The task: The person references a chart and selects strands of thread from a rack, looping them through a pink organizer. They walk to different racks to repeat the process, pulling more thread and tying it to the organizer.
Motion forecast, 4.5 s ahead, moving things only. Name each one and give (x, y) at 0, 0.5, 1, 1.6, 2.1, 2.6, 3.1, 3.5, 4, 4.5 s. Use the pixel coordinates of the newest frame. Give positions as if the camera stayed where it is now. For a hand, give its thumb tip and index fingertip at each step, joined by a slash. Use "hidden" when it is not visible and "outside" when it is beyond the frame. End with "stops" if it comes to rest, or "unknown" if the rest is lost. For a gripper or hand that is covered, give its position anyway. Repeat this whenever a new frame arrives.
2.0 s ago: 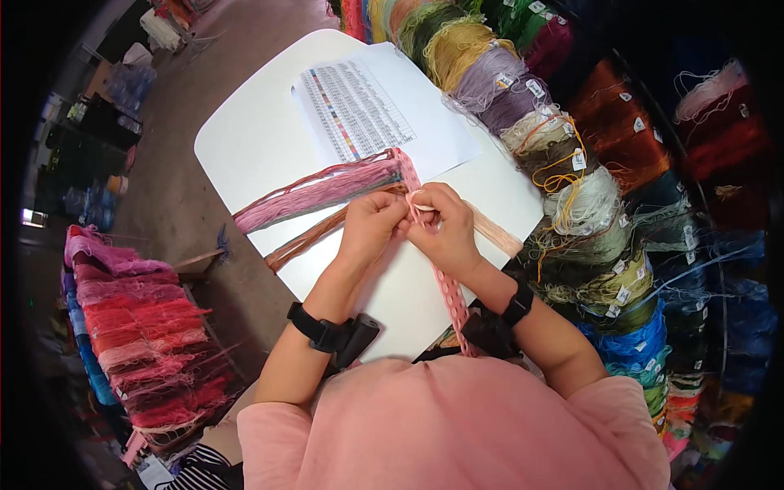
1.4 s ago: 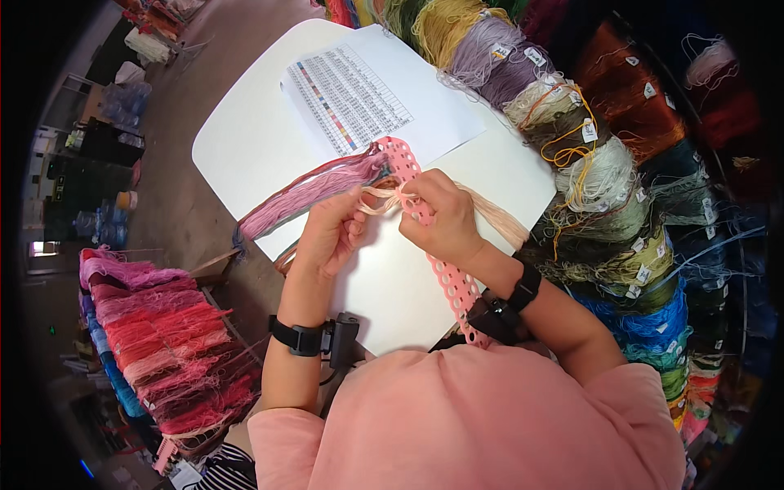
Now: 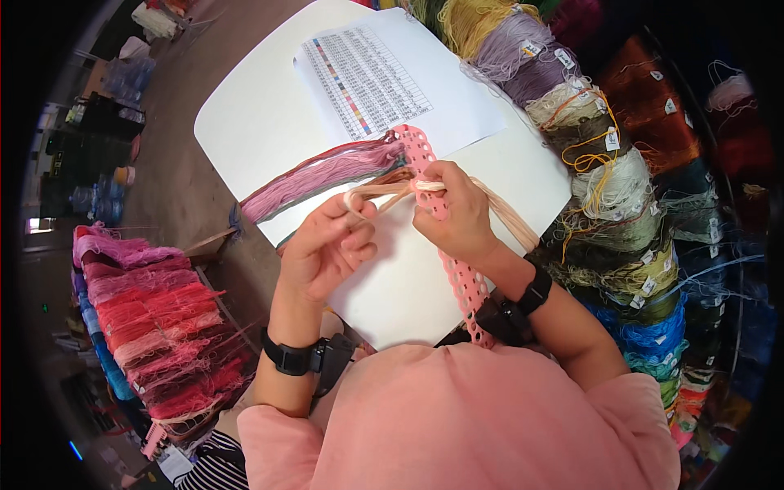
pink perforated thread organizer: (453, 260) (448, 249) (454, 239) (454, 249) (454, 247) (448, 248) (461, 254) (469, 254) (505, 116) hidden
peach thread bundle: (414, 187) (439, 210) (461, 89) (452, 87) (326, 248) (339, 238) (392, 216) (306, 225) (403, 121) hidden
left hand: (341, 210)/(362, 193) (420, 210)/(422, 216) (427, 202)/(431, 215) (406, 220)/(416, 216) (227, 288)/(233, 309) (379, 239)/(378, 215) (374, 227)/(376, 235) (192, 260)/(204, 261) (296, 97)/(296, 76) (448, 160)/(434, 130)
right hand: (424, 206)/(431, 174) (459, 221)/(438, 193) (457, 188)/(443, 196) (411, 215)/(407, 206) (415, 211)/(411, 208) (410, 204)/(403, 201) (414, 210)/(409, 188) (419, 196)/(413, 176) (442, 141)/(442, 134) (681, 373)/(681, 364)

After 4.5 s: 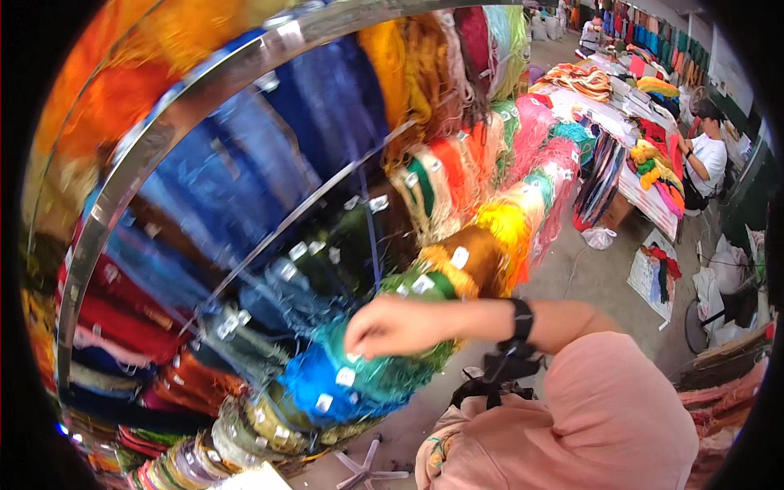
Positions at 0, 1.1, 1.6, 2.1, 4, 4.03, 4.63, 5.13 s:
thin bunch of peach thread strands: hidden hidden hidden (471, 167) (455, 220) (455, 214) (456, 207) (460, 202)
left hand: outside (442, 394)/(434, 382) (469, 174)/(475, 176) (452, 151)/(460, 155) (436, 177)/(444, 185) (431, 168)/(442, 173) (438, 154)/(447, 157) (442, 149)/(445, 152)
right hand: (361, 358)/(354, 355) (460, 156)/(463, 160) (480, 161)/(478, 162) (479, 166)/(476, 169) (451, 162)/(450, 164) (451, 161)/(450, 164) (466, 152)/(463, 156) (466, 156)/(460, 159)

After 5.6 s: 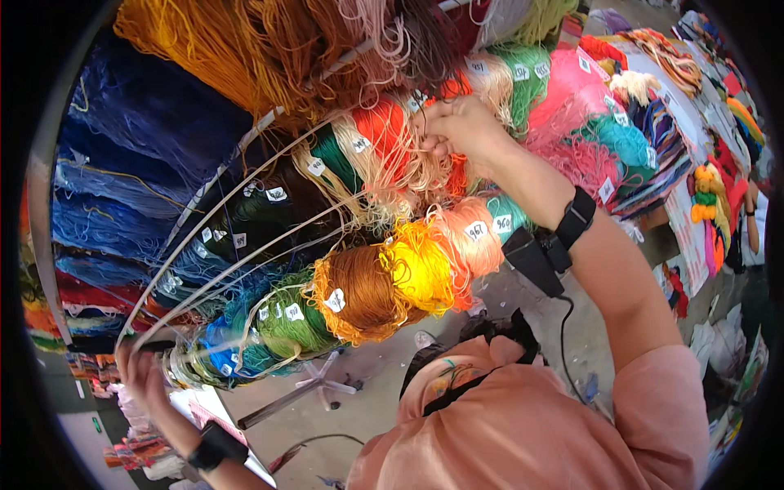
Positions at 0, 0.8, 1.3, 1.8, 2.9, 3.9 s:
thin bunch of peach thread strands: (202, 288) (326, 275) (393, 204) (207, 298) (351, 194) (388, 200)
left hand: (143, 364)/(130, 346) (337, 144)/(348, 151) (393, 106)/(402, 112) (137, 386)/(123, 375) (357, 112)/(369, 120) (394, 122)/(401, 128)
right hand: (425, 125)/(419, 127) (432, 122)/(427, 125) (425, 136)/(419, 140) (427, 126)/(423, 128) (439, 115)/(438, 116) (429, 137)/(421, 142)

